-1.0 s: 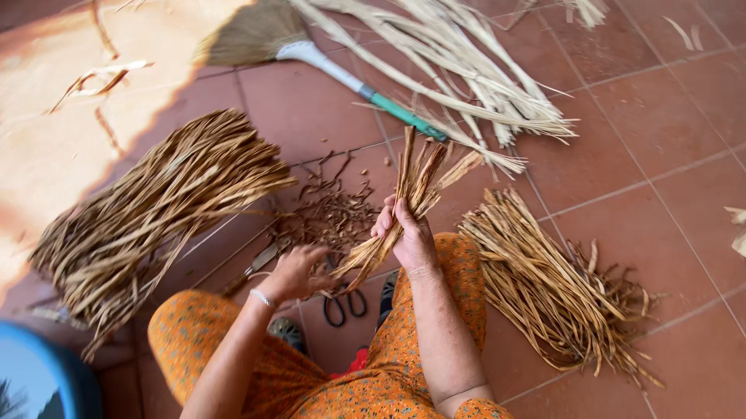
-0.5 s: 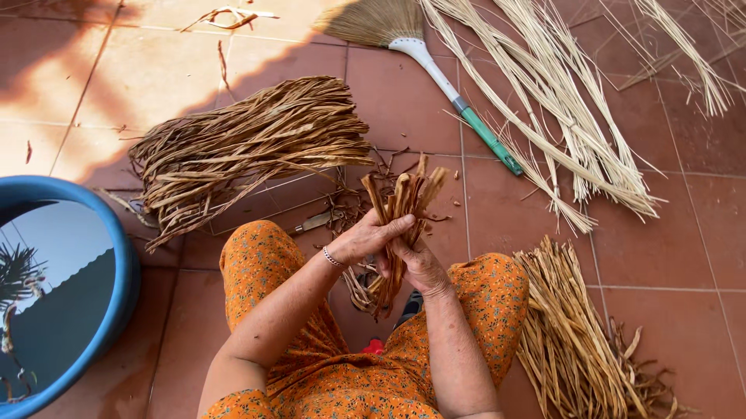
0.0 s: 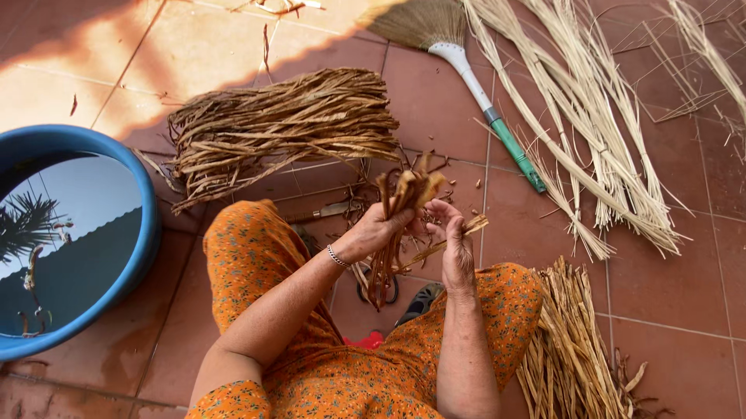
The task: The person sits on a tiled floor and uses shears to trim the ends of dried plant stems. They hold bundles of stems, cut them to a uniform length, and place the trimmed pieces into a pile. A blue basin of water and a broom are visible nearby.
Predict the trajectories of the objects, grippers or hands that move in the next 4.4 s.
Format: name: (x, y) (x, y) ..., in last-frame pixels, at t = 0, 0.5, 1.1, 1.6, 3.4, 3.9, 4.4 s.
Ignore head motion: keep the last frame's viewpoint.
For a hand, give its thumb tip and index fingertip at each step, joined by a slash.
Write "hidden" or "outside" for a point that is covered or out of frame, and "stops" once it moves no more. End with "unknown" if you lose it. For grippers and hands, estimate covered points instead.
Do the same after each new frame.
small bundle of dried brown stems: (396, 223) (397, 236) (390, 235) (389, 241) (335, 192) (375, 200) (377, 188)
left hand: (412, 212)/(422, 213) (408, 224)/(416, 216) (395, 225)/(403, 214) (388, 239)/(393, 241) (348, 177)/(346, 175) (407, 185)/(413, 183) (402, 190)/(411, 184)
right hand: (459, 221)/(438, 204) (429, 214)/(411, 205) (415, 211)/(400, 202) (397, 213)/(390, 197) unknown

